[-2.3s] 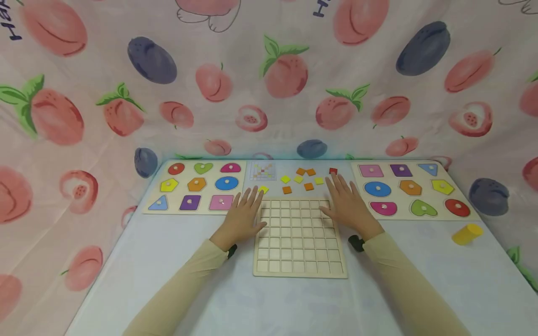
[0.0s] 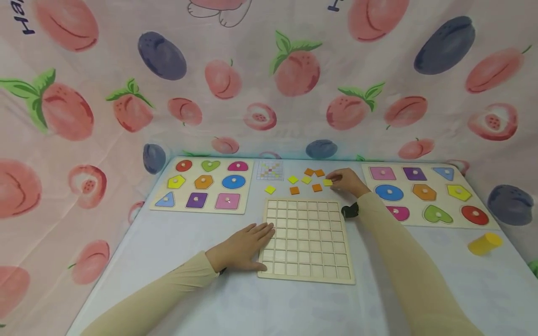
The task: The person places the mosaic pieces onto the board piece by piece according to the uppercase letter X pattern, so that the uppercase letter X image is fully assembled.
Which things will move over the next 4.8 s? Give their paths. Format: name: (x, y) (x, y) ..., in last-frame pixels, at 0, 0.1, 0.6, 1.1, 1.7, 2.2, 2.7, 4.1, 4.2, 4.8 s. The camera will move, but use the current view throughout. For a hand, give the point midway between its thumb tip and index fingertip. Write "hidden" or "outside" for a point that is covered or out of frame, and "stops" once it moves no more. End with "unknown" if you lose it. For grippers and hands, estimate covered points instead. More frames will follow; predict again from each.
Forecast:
yellow square mosaic tile: (328, 183) (328, 183) (328, 183) (326, 181) (307, 184) (288, 201) (281, 209) stops
right hand: (329, 182) (329, 183) (330, 184) (328, 183) (310, 186) (291, 202) (285, 210) (289, 202) (293, 194) (309, 177)

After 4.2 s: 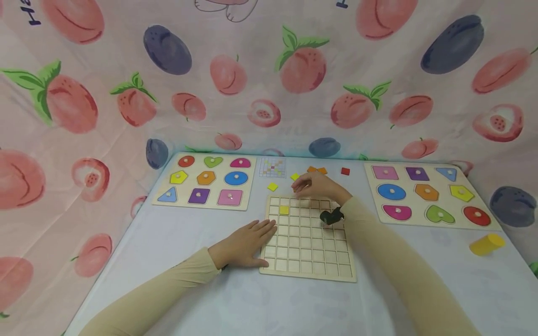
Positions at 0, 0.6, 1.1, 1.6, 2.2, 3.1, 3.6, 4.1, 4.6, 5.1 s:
yellow square mosaic tile: (309, 178) (309, 178) (309, 178) (303, 181) (303, 184) (304, 183) (304, 184) (305, 181) (300, 180) (295, 193)
right hand: (296, 192) (312, 175) (310, 177) (306, 178) (306, 182) (306, 185) (306, 185) (306, 183) (303, 180) (297, 194)

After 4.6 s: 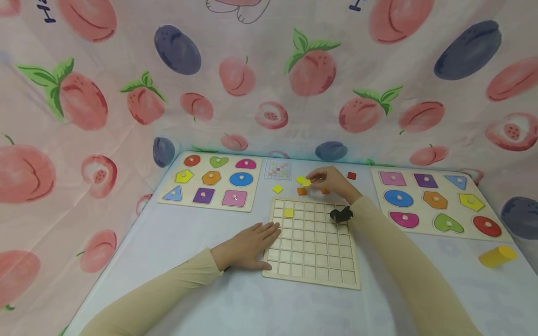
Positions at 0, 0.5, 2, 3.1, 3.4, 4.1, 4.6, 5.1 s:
yellow square mosaic tile: (306, 183) (301, 196) (298, 223) stops
right hand: (309, 183) (303, 197) (301, 224) (303, 222) (306, 214) (330, 181) (340, 169) (349, 168)

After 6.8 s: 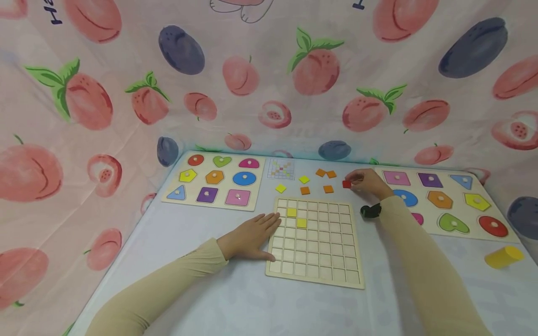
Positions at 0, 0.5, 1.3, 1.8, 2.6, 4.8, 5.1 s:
red square mosaic tile: (346, 184) (347, 186) (347, 186) (343, 185) (325, 205) (313, 233) (313, 234)
right hand: (348, 184) (349, 185) (349, 188) (346, 187) (328, 207) (317, 232) (316, 229)

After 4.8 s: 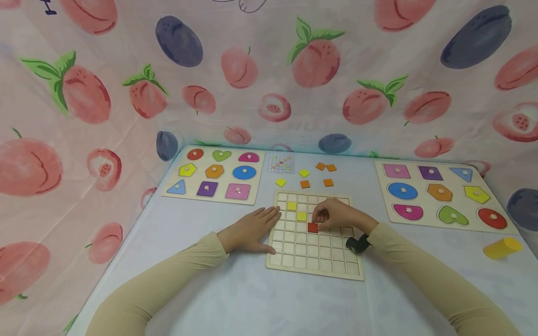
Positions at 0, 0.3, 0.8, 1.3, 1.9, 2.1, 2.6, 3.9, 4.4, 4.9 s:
right hand: (317, 226) (316, 223) (327, 199) (335, 180) (331, 179) stops

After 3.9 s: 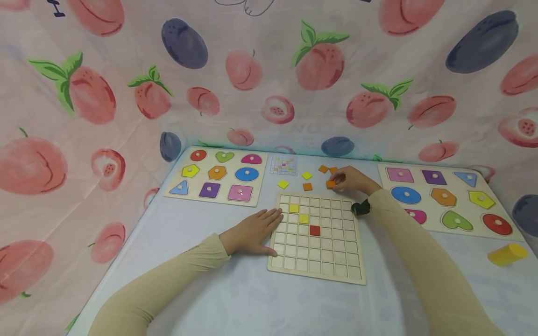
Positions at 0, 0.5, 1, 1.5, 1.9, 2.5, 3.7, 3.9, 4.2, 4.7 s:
orange square mosaic tile: (330, 185) (331, 184) (331, 184) (328, 189) (327, 202) (327, 217) (326, 221) stops
right hand: (333, 185) (332, 185) (333, 185) (330, 191) (328, 203) (329, 219) (330, 221) (330, 221) (329, 219) (331, 203)

